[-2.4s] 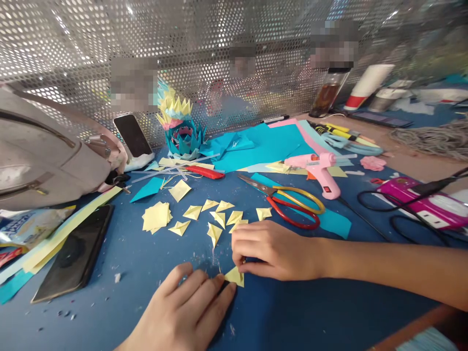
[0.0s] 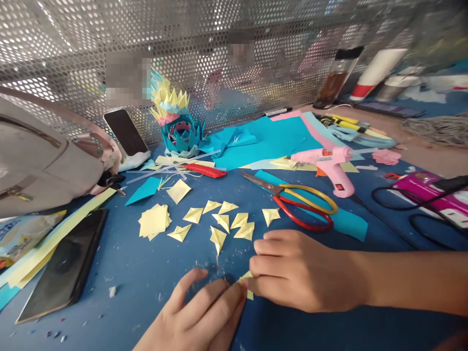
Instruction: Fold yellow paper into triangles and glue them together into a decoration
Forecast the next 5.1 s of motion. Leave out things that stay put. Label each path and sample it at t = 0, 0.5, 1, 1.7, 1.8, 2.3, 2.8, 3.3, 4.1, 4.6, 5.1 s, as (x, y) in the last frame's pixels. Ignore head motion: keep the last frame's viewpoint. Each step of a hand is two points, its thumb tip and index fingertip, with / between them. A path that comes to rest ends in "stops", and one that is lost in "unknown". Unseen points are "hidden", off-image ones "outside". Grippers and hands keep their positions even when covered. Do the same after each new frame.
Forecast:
folded yellow paper triangle: (247, 285) (245, 283) (245, 282) (245, 286) (248, 290) (241, 298) (235, 299) (233, 275) (223, 279) (235, 283) (227, 287)
pink hot glue gun: (329, 163) (329, 163) (329, 163) (329, 163) (329, 163) (329, 163) (329, 163) (329, 163) (329, 163) (331, 163) (351, 155)
right hand: (253, 283)/(266, 288) (260, 290)/(276, 291) (261, 273)/(276, 278) (273, 291)/(287, 299) (279, 295)/(287, 302) (259, 318)/(267, 330) (244, 304)/(256, 316) (245, 281)/(239, 272) (332, 245)/(316, 249) (337, 176)/(343, 176) (341, 165)/(356, 180)

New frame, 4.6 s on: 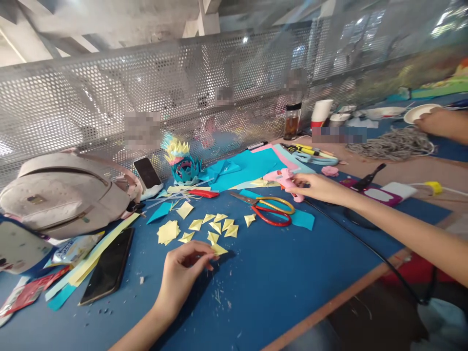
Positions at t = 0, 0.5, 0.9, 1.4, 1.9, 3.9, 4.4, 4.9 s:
folded yellow paper triangle: (219, 251) (215, 253) (194, 235) (200, 240) (201, 242) (198, 238) stops
pink hot glue gun: (285, 179) (291, 173) (260, 191) (239, 217) (238, 216) (269, 178) (292, 185) (293, 186)
left hand: (216, 251)/(215, 256) (213, 254)/(212, 258) (190, 240)/(192, 243) (194, 243)/(195, 246) (195, 246)/(196, 249) (195, 239)/(194, 244) stops
right hand: (287, 187)/(294, 187) (284, 180)/(297, 188) (257, 200)/(258, 213) (239, 224)/(246, 241) (239, 222)/(253, 239) (266, 184)/(272, 195) (289, 190)/(293, 199) (307, 208)/(308, 198)

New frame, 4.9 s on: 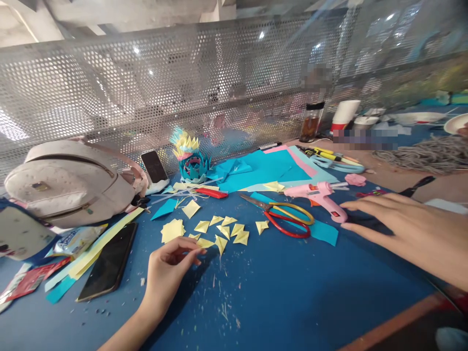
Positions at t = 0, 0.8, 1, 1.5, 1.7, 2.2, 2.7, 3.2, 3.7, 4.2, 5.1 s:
folded yellow paper triangle: (262, 226) (253, 227) (245, 228) (214, 239) (211, 243) (211, 242) (209, 243) (209, 247) (210, 249) stops
right hand: (333, 221)/(331, 209) (255, 227)/(259, 227) (245, 231)/(250, 229) (216, 244)/(220, 240) (215, 245)/(218, 243) (214, 250)/(215, 244) (211, 245)/(210, 237) (209, 251)/(214, 245) (211, 253)/(215, 246) stops

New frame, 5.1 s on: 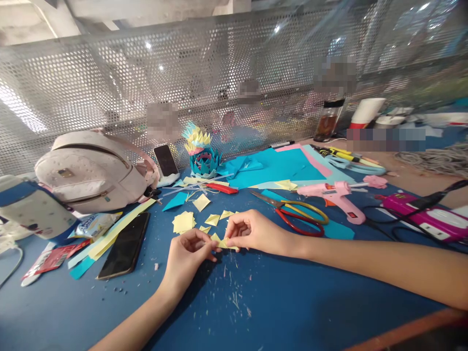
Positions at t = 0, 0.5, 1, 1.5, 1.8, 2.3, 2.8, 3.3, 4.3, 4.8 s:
folded yellow paper triangle: (216, 240) (217, 240) (216, 241) (217, 242) (215, 244) (213, 243) (218, 244) (218, 245) (216, 251) (219, 252)
left hand: (220, 239)/(212, 246) (219, 239)/(211, 246) (220, 239)/(211, 246) (222, 242)/(212, 248) (225, 244)/(213, 240) (222, 242)/(216, 239) (204, 229)/(197, 224) (204, 229)/(198, 227) (223, 247)/(220, 256) (226, 250)/(224, 257)
right hand: (223, 247)/(229, 242) (222, 252)/(228, 243) (221, 252)/(228, 245) (223, 250)/(222, 245) (226, 252)/(225, 249) (224, 252)/(225, 251) (227, 247)/(229, 246) (228, 247)/(231, 247) (228, 254)/(230, 252) (226, 250)/(230, 252)

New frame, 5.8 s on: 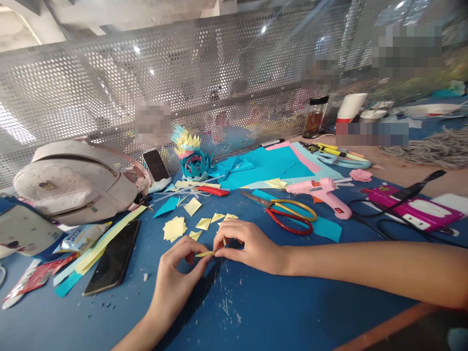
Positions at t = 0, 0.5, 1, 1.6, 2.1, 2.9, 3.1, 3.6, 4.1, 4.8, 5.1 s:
folded yellow paper triangle: (205, 254) (210, 264) (212, 268) (213, 265) (209, 255) (207, 252) (208, 252) (210, 253) (205, 259) stops
left hand: (209, 251)/(209, 257) (197, 274)/(209, 270) (199, 273)/(209, 272) (201, 270)/(212, 268) (202, 251)/(208, 254) (208, 250)/(205, 259) (208, 248)/(205, 261) (209, 249)/(205, 261) (211, 253)/(208, 265) stops

